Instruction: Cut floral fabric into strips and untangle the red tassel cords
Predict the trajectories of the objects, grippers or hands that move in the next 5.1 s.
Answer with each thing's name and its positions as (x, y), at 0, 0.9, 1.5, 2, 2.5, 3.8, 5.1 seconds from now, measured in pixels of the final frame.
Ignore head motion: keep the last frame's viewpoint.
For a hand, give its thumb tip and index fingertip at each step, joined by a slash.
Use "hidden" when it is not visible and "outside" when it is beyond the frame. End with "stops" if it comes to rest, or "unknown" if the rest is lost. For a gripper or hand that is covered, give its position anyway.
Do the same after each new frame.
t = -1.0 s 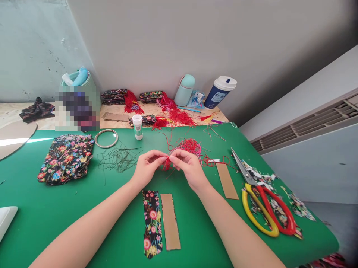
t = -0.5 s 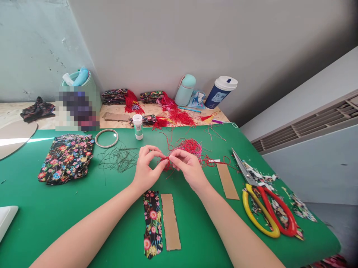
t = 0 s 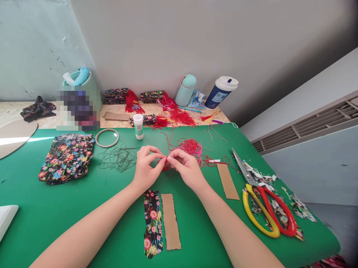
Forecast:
left hand: (165, 157)/(166, 160) (160, 154)/(162, 156) (159, 152)/(161, 152) (165, 156)/(155, 154) (167, 155)/(163, 152) (165, 153)/(164, 152) (163, 154)/(163, 151)
right hand: (167, 157)/(170, 161) (169, 157)/(171, 161) (170, 153)/(172, 155) (171, 154)/(173, 157) (171, 159)/(174, 152) (171, 157)/(172, 153) (173, 156)/(173, 158)

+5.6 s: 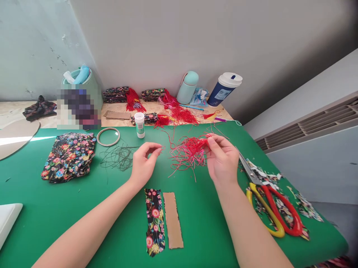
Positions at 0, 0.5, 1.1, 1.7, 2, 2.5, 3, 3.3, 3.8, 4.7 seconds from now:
small tangled red cord: (204, 142) (195, 143) (185, 151) (189, 146) (190, 146) (184, 148) (181, 149) (171, 141) (180, 148) (172, 140)
left hand: (159, 149)/(160, 148) (181, 144)/(186, 144) (182, 149)/(186, 149) (178, 150)/(182, 144) (179, 150)/(185, 148) (183, 147)/(186, 151) (177, 141)/(175, 143) (168, 134)/(165, 137) (181, 142)/(178, 146) (169, 134)/(167, 137)
right hand: (208, 138)/(210, 138) (202, 138)/(205, 139) (187, 147)/(186, 149) (194, 141)/(195, 144) (196, 140)/(196, 143) (187, 147)/(188, 148) (187, 148)/(187, 153) (197, 143)/(201, 145) (182, 151)/(181, 151) (195, 145)/(195, 146)

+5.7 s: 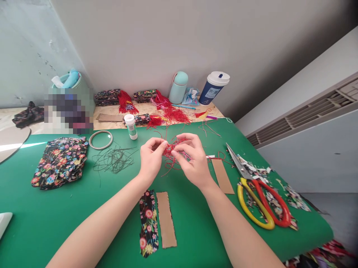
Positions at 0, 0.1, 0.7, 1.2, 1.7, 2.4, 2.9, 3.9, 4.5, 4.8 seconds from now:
small tangled red cord: (169, 149) (169, 149) (172, 146) (175, 148) (176, 148) (178, 147) (180, 147) (181, 144) stops
left hand: (169, 142)/(167, 145) (169, 142)/(167, 145) (169, 140)/(171, 144) (172, 144)/(175, 148) (172, 144)/(174, 149) (176, 144)/(174, 147) (178, 147)/(175, 149) (172, 144)/(171, 145) (176, 144)/(176, 145) (174, 144)/(180, 142)
right hand: (175, 150)/(174, 155) (174, 150)/(174, 155) (179, 146)/(178, 147) (179, 147)/(176, 149) (180, 147)/(177, 149) (184, 144)/(183, 148) (185, 144)/(182, 147) (196, 136)/(197, 139) (196, 139)/(198, 142) (195, 140)/(196, 143)

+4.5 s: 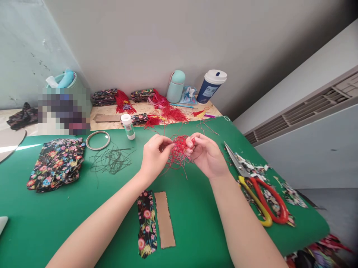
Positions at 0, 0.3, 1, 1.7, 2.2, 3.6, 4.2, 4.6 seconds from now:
small tangled red cord: (181, 144) (181, 144) (182, 145) (183, 147) (182, 148) (184, 146) (179, 143) (169, 139)
left hand: (173, 144)/(174, 145) (171, 144)/(177, 142) (176, 144)/(174, 150) (177, 149)/(177, 150) (179, 150)/(178, 155) (177, 147)/(179, 149) (166, 141)/(169, 146) (164, 135)/(165, 136)
right hand: (194, 139)/(195, 142) (192, 139)/(193, 142) (192, 141)/(196, 145) (194, 140)/(197, 144) (186, 142)/(190, 147) (191, 139)/(193, 143) (200, 133)/(203, 139) (185, 141)/(187, 141)

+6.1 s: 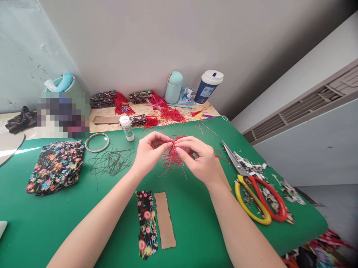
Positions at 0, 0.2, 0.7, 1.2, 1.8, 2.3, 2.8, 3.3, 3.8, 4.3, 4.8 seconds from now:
left hand: (174, 144)/(168, 142) (174, 145)/(169, 143) (173, 145)/(168, 142) (174, 145)/(167, 139) (173, 148)/(168, 137) (168, 144)/(166, 134) (166, 147)/(174, 137) (175, 146)/(170, 134) (171, 146)/(171, 135) (170, 145)/(169, 135) (163, 144)/(165, 137)
right hand: (178, 148)/(175, 149) (178, 146)/(178, 143) (181, 142)/(181, 144) (180, 143)/(178, 144) (178, 146)/(177, 150) (186, 139)/(187, 145) (189, 137)/(191, 142) (188, 137)/(188, 139) (192, 137)/(190, 139) (188, 139)/(186, 142) (194, 142)/(192, 146)

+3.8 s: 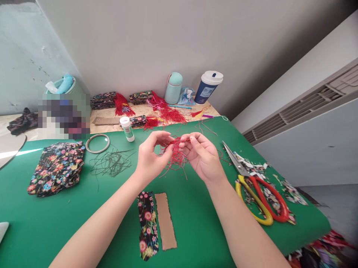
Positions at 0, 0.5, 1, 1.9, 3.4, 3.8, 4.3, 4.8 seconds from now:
small tangled red cord: (177, 141) (174, 143) (175, 144) (171, 145) (179, 147) (177, 150) stops
left hand: (171, 146)/(171, 136) (170, 146)/(169, 136) (163, 144)/(165, 138) (170, 143)/(170, 142) (174, 152)/(170, 139) (170, 150)/(176, 148) (172, 150)/(178, 154) (169, 148)/(174, 144)
right hand: (192, 137)/(191, 139) (189, 139)/(187, 143) (194, 143)/(193, 146) (169, 151)/(169, 150) (184, 144)/(187, 149) (181, 145)/(182, 148) (172, 156)/(179, 158) (179, 149)/(186, 155)

